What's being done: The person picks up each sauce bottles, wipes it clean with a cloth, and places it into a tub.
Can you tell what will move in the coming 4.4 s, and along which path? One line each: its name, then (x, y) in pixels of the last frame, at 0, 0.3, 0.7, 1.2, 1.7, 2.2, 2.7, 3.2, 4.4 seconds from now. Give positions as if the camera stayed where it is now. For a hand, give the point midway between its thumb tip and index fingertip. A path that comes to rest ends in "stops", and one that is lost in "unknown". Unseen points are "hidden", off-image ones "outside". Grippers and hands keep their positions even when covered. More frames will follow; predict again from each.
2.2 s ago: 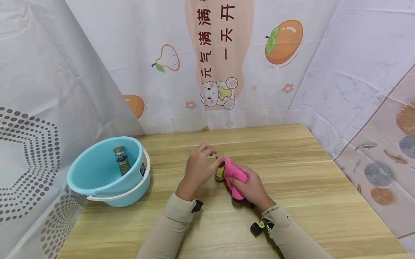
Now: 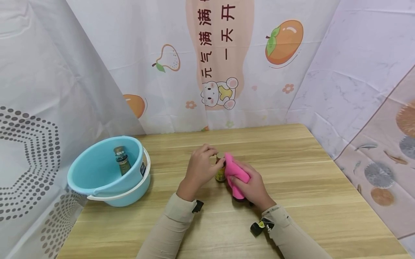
sauce bottle with yellow label: (220, 170) (221, 170) (221, 170) (217, 167) (178, 148) (128, 135) (127, 146) (132, 156) (134, 159)
left hand: (220, 158) (221, 158) (221, 159) (216, 153) (173, 133) (119, 115) (118, 129) (125, 145) (129, 154)

